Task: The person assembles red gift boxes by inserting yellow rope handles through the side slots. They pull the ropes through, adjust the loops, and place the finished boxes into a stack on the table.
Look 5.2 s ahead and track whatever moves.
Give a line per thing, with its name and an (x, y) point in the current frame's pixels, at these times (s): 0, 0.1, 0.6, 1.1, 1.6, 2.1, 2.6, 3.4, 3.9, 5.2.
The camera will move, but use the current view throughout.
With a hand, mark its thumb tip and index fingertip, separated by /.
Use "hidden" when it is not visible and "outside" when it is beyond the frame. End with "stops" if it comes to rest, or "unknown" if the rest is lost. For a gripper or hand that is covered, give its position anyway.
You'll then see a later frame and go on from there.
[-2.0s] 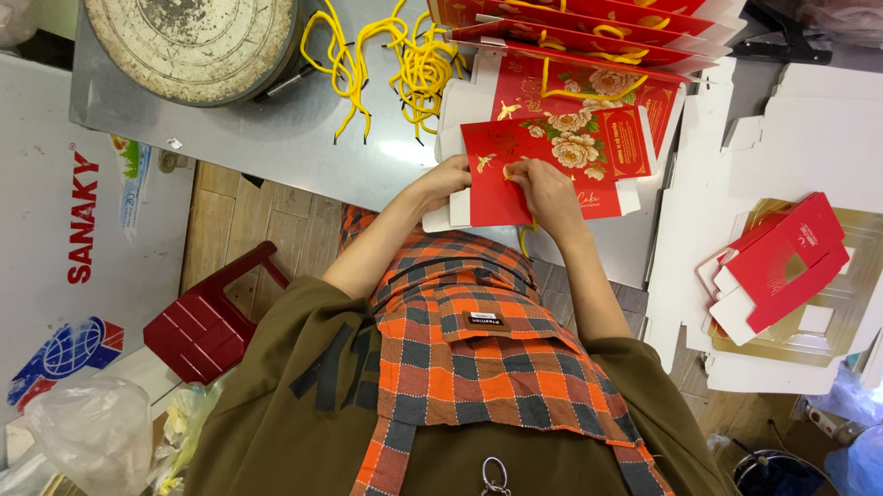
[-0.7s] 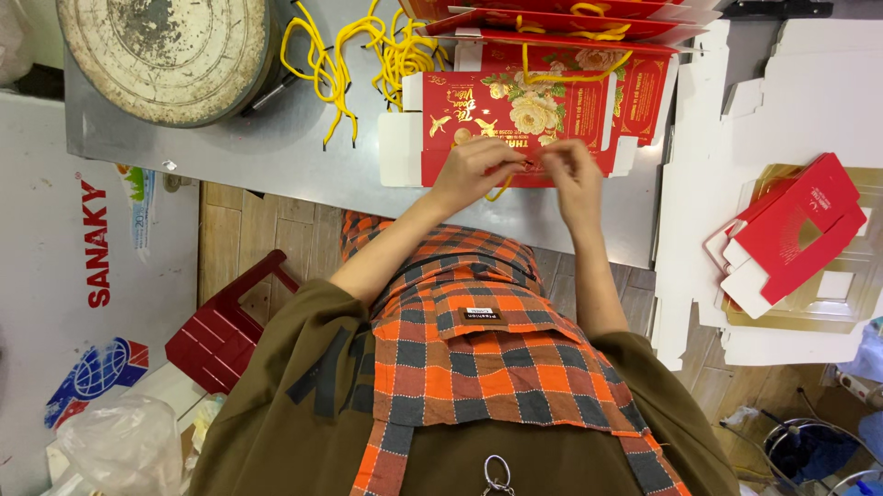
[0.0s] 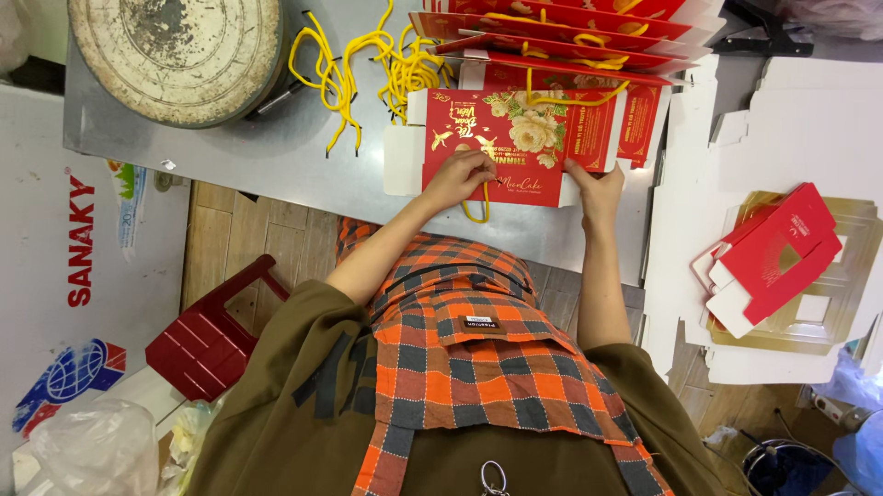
red floral gift box: (504, 145) (504, 145) (498, 146) (480, 205) (499, 130) (545, 69) (526, 90) (520, 81) (520, 89) (479, 142)
yellow rope handle: (479, 209) (478, 210) (464, 208) (433, 255) (389, 159) (405, 107) (402, 133) (404, 122) (394, 118) (386, 161)
left hand: (493, 177)/(490, 174) (492, 177)/(489, 174) (492, 172)/(488, 171) (472, 214)/(469, 208) (478, 193)/(490, 183) (524, 144)/(532, 132) (516, 149)/(524, 141) (502, 161)/(543, 140) (499, 170)/(525, 135) (495, 168)/(484, 163)
right hand: (570, 164)/(583, 151) (562, 164)/(577, 148) (541, 183)/(539, 185) (529, 243)/(517, 227) (592, 196)/(552, 168) (655, 154)/(601, 114) (579, 176)/(563, 136) (595, 220)/(587, 136) (579, 191)/(583, 151) (521, 189)/(534, 152)

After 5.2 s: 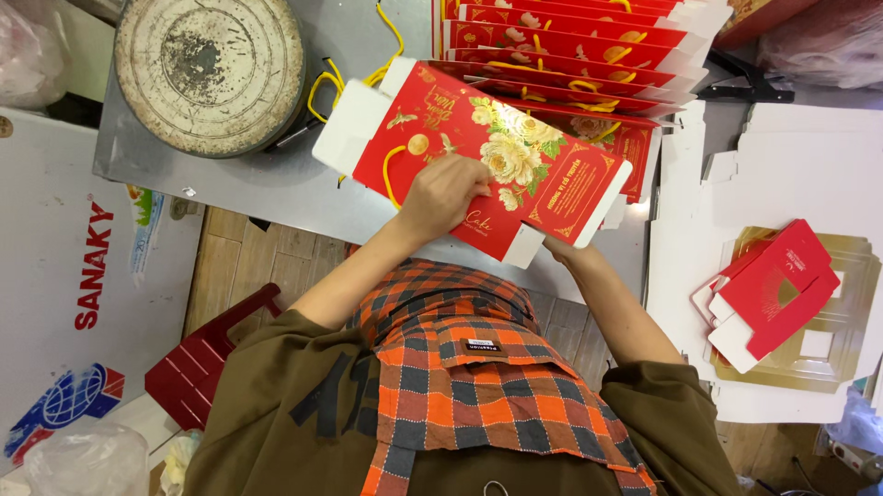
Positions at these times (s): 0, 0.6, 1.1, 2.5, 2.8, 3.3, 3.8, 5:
red floral gift box: (476, 163) (486, 212) (487, 216) (470, 215) (472, 216) (457, 220) (455, 218) (498, 215)
yellow rope handle: (388, 176) (388, 200) hidden hidden hidden hidden hidden hidden
yellow rope handle: hidden hidden (452, 125) (475, 169) (493, 154) (506, 188) (504, 173) (473, 159)
left hand: (490, 184)/(479, 179) (496, 170)/(485, 165) (431, 100)/(433, 99) (499, 167)/(497, 159) (498, 175)/(497, 171) (499, 189)/(510, 181) (504, 182)/(512, 163) (399, 122)/(396, 94)
right hand: (517, 208)/(529, 174) (510, 266)/(523, 214) (536, 193)/(526, 186) (513, 186)/(506, 182) (538, 176)/(518, 174) (523, 196)/(509, 194) (514, 197)/(510, 192) (561, 200)/(593, 196)

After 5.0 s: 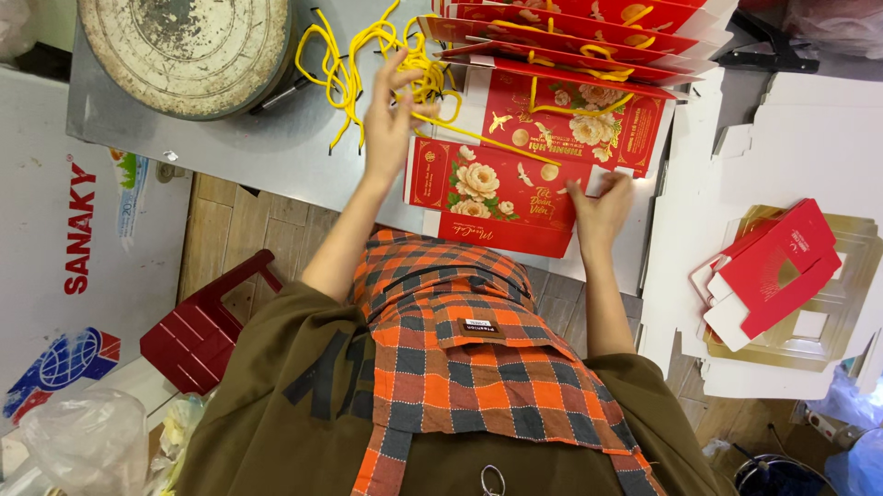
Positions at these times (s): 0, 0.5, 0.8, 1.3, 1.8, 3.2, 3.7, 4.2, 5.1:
red floral gift box: (504, 197) (502, 195) (506, 197) (515, 200) (535, 199) outside (566, 167) (539, 209) (526, 195)
yellow rope handle: hidden hidden hidden hidden hidden hidden (540, 135) (521, 178) (523, 161)
yellow rope handle: (483, 139) (497, 176) (495, 186) (494, 186) (580, 167) hidden (642, 179) (627, 198) (573, 189)
left hand: (405, 95)/(402, 64) (489, 142)/(502, 115) (407, 132)/(403, 141) (438, 159)/(452, 167) (438, 171)/(488, 197) (511, 154)/(506, 42) (423, 212)/(474, 194) (494, 204)/(519, 203) (444, 213)/(523, 190)
right hand: (571, 184)/(606, 180) (501, 149)/(503, 137) (499, 159)/(499, 151) (503, 150)/(507, 147) (512, 167)/(517, 163) (609, 28)/(636, 22) (503, 211)/(520, 206) (538, 194)/(553, 193) (581, 185)/(589, 178)

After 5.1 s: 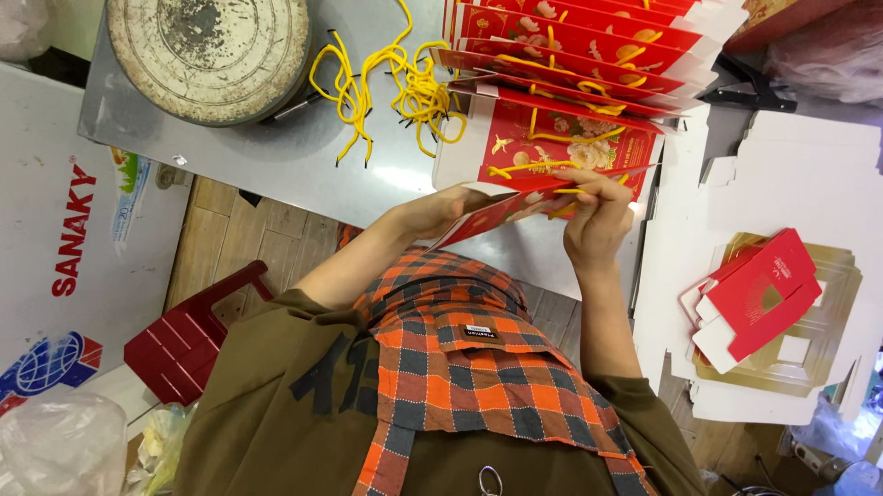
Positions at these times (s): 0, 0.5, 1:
red floral gift box: (531, 200) (500, 194) (494, 200)
yellow rope handle: (577, 196) (554, 172) (529, 180)
left hand: (456, 211)/(528, 196) (412, 137)/(472, 143) (413, 139)/(452, 145)
right hand: (584, 191)/(591, 186) (594, 160)/(589, 179) (528, 213)/(544, 140)

